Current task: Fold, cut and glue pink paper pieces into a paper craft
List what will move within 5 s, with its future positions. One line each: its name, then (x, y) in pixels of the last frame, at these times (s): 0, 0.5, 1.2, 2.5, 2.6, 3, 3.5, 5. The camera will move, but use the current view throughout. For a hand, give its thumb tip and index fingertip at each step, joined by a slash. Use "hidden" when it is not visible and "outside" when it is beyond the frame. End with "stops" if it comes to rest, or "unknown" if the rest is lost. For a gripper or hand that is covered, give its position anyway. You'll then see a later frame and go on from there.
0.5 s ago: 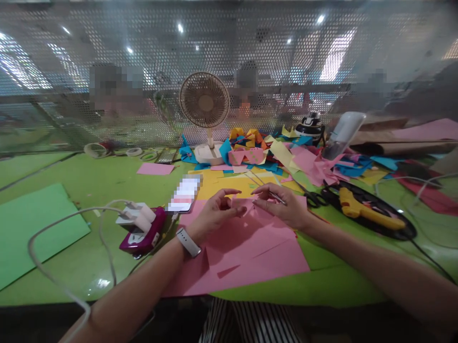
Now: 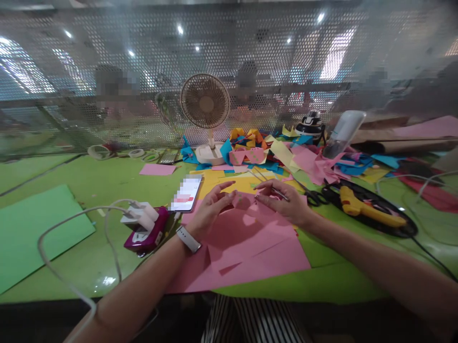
metal tweezers: (270, 187) (274, 184) (281, 182) (265, 220) stops
yellow glue gun: (368, 210) (368, 210) (368, 210) (368, 210) (368, 210) (365, 206) (374, 198) (273, 232)
small folded pink paper piece: (244, 200) (247, 196) (244, 193) (245, 211) (245, 211) (247, 215) (245, 218) (240, 216)
left hand: (234, 194)/(234, 183) (241, 197)/(241, 206) (225, 186)/(228, 182) (215, 179)/(219, 195) (209, 176)/(219, 197) (239, 229)/(241, 212) (235, 231)/(240, 214) (238, 226)/(238, 220)
right hand: (259, 198)/(257, 190) (261, 194)/(259, 186) (267, 189)/(263, 178) (303, 199)/(286, 182) (319, 195)/(301, 180) (371, 216)/(359, 199) (368, 206)/(365, 194) (268, 243)/(259, 233)

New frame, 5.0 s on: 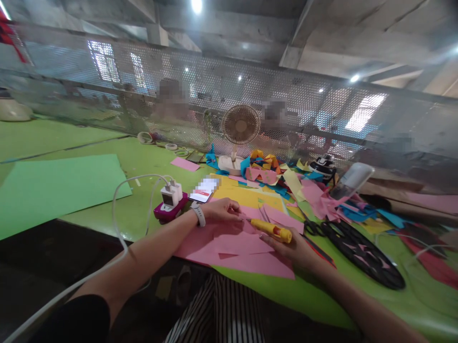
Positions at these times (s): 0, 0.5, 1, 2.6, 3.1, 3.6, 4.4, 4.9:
metal tweezers: (264, 213) (264, 213) (264, 213) (264, 213) (264, 213) (272, 216) (308, 197) (287, 222)
yellow glue gun: (272, 230) (272, 230) (271, 230) (290, 236) (332, 244) (366, 251) stops
right hand: (265, 241)/(259, 234) (265, 241)/(260, 236) (265, 240)/(260, 235) (284, 243)/(292, 243) unknown

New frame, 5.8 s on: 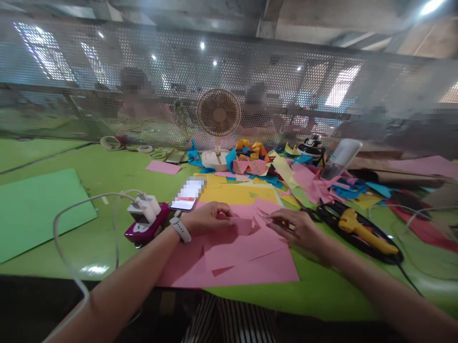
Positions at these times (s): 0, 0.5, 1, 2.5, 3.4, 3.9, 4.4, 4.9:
metal tweezers: (276, 220) (268, 192) (240, 186) (252, 186) (257, 191) (266, 189) stops
small folded pink paper piece: (244, 223) (243, 223) (243, 223) (240, 211) (242, 216) (242, 220) stops
left hand: (234, 225)/(235, 224) (233, 224)/(235, 223) (234, 226)/(237, 224) (232, 201)/(231, 196) (234, 204)/(238, 209) (234, 203)/(242, 207) (236, 204)/(242, 209) (236, 207)/(242, 212)
right hand: (272, 226)/(267, 223) (260, 196)/(261, 204) (232, 186)/(230, 191) (250, 180)/(247, 187) (253, 186)/(250, 192) (262, 186)/(257, 190) stops

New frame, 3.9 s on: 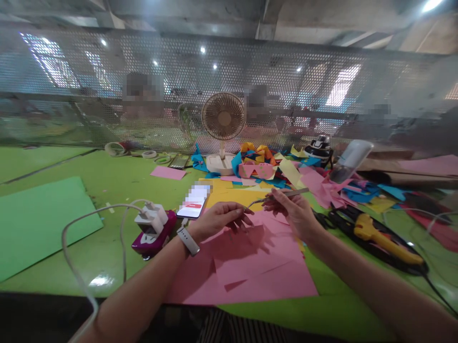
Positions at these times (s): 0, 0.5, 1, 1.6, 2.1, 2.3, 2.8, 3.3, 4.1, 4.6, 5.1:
metal tweezers: (279, 195) (278, 198) (278, 198) (278, 199) (288, 200) (288, 208) (288, 214) stops
small folded pink paper piece: (254, 229) (254, 229) (254, 229) (256, 229) (256, 230) (257, 235) (262, 236) stops
left hand: (246, 211)/(253, 215) (247, 212)/(253, 217) (248, 215)/(254, 220) (250, 219)/(255, 227) (249, 229)/(251, 214) (250, 240)/(256, 219) (253, 233)/(259, 217) stops
right hand: (274, 192)/(269, 196) (274, 194)/(268, 198) (274, 195)/(269, 198) (274, 196)/(268, 197) (283, 197)/(278, 198) (284, 204)/(278, 205) (281, 211)/(277, 213) stops

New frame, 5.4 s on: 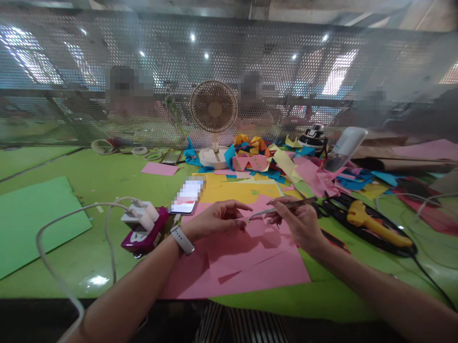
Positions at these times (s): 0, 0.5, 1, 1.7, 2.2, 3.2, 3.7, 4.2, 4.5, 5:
metal tweezers: (283, 208) (284, 209) (284, 210) (284, 210) (277, 221) (275, 219) (275, 219) (275, 220) (274, 219) (279, 211)
small folded pink paper piece: (255, 227) (256, 227) (255, 227) (255, 227) (255, 227) (253, 226) (253, 225) (252, 226) (248, 218) (250, 232)
left hand: (246, 224)/(252, 211) (247, 225)/(252, 211) (248, 223)/(249, 212) (248, 224)/(249, 212) (247, 226)/(249, 214) (247, 226)/(250, 215) (248, 226)/(250, 214) (249, 225)/(250, 214) (244, 213)/(247, 204) (222, 184)/(226, 196)
right hand: (275, 205)/(272, 204) (276, 205)/(272, 205) (275, 205)/(272, 205) (275, 207)/(272, 207) (261, 222)/(255, 211) (260, 223)/(254, 212) (261, 223)/(255, 212) (260, 223)/(254, 213) (260, 223)/(255, 212) (268, 215)/(262, 205)

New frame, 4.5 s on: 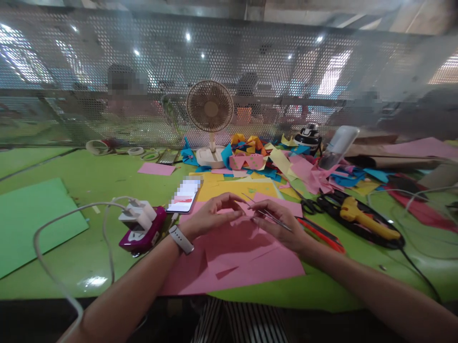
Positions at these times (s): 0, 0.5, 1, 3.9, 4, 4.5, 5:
metal tweezers: (269, 215) (274, 207) (269, 201) (264, 188) stops
small folded pink paper piece: (245, 215) (247, 229) (247, 229) hidden hidden hidden hidden
light green paper strip: (300, 188) (300, 188) (300, 188) hidden (315, 168) (300, 201) (267, 211)
left hand: (240, 211)/(243, 202) (218, 183)/(223, 195) (229, 206)/(230, 204) (223, 194)/(224, 177) (226, 194)/(227, 174) (256, 232)/(263, 196) (240, 227)/(253, 227)
right hand: (256, 220)/(251, 210) (264, 212)/(257, 202) (271, 211)/(258, 208) unknown

